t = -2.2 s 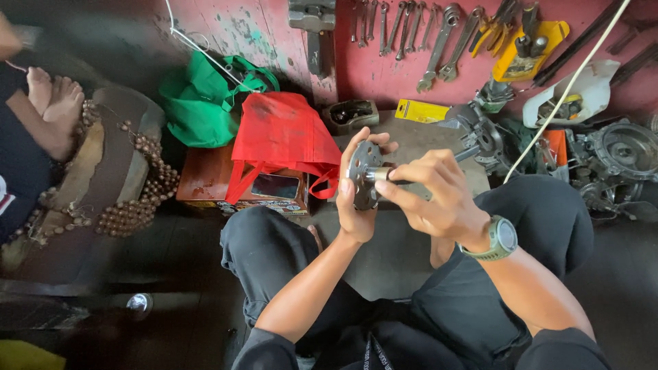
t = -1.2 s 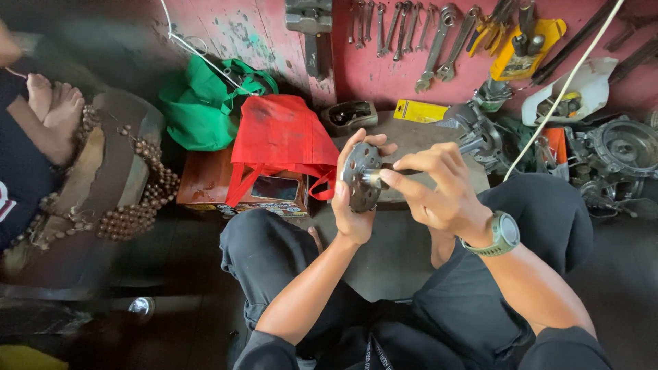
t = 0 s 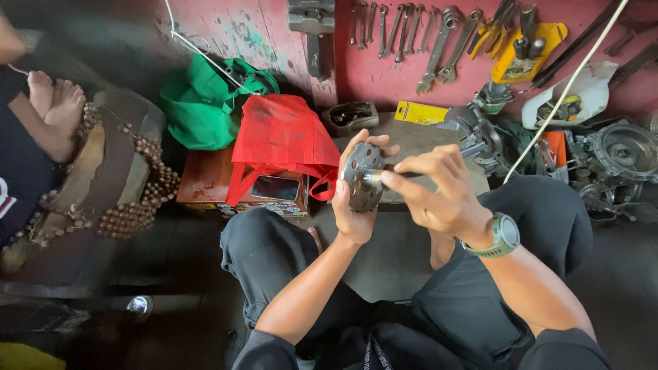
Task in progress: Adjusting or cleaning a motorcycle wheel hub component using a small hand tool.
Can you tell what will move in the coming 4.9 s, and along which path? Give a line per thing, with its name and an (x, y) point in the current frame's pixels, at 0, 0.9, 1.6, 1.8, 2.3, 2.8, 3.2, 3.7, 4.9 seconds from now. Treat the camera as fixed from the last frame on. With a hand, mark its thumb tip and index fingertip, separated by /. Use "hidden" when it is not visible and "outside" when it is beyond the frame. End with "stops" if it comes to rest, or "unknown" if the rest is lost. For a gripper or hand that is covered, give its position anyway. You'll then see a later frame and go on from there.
left hand: (338, 181)/(364, 129) (335, 178)/(366, 130) (338, 176)/(370, 128) (336, 176)/(370, 129) (333, 175)/(370, 129) (334, 172)/(370, 128) (331, 171)/(369, 128) (333, 169)/(371, 128) (327, 156)/(370, 122)

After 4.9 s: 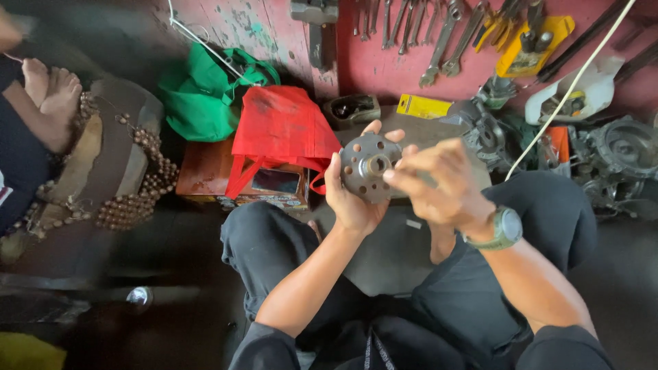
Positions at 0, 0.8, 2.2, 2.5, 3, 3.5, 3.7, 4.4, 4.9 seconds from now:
perforated round metal hub: (370, 166) (339, 146) (337, 150) (349, 155) (385, 168) (388, 168) stops
slim dark metal hand tool: (432, 162) (384, 224) (389, 218) (424, 166) (452, 168) (454, 171) (456, 173) (453, 167) (451, 164)
small gray strip: (413, 223) hidden hidden hidden (428, 165) (409, 180) (410, 181) (405, 173) (402, 168)
left hand: (331, 155)/(373, 121) (300, 144)/(343, 119) (299, 147)/(334, 111) (314, 147)/(349, 115) (356, 152)/(388, 127) (361, 155)/(393, 127) (359, 155)/(391, 128) (360, 159)/(394, 126) (363, 165)/(395, 132)
right hand: (407, 163)/(385, 174) (394, 221)/(393, 219) (396, 222)/(396, 219) (433, 179)/(425, 169) (456, 169)/(434, 160) (431, 174)/(420, 168) (434, 176)/(422, 168) (432, 172)/(418, 166) (423, 170)/(424, 163)

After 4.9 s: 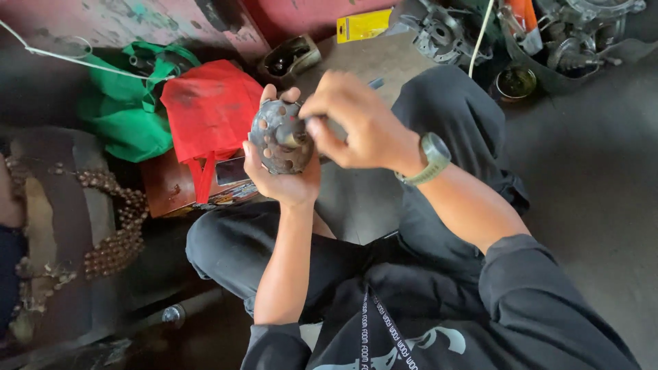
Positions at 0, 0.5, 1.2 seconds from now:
perforated round metal hub: (282, 137) (307, 132) (314, 140)
slim dark metal hand tool: (339, 105) (388, 102) (381, 115)
small gray strip: (286, 132) (330, 120) (332, 138)
left hand: (246, 144)/(271, 90) (270, 136)/(300, 82) (284, 148)/(308, 91)
right hand: (314, 122)/(306, 117) (357, 113)/(345, 107) (356, 126)/(340, 125)

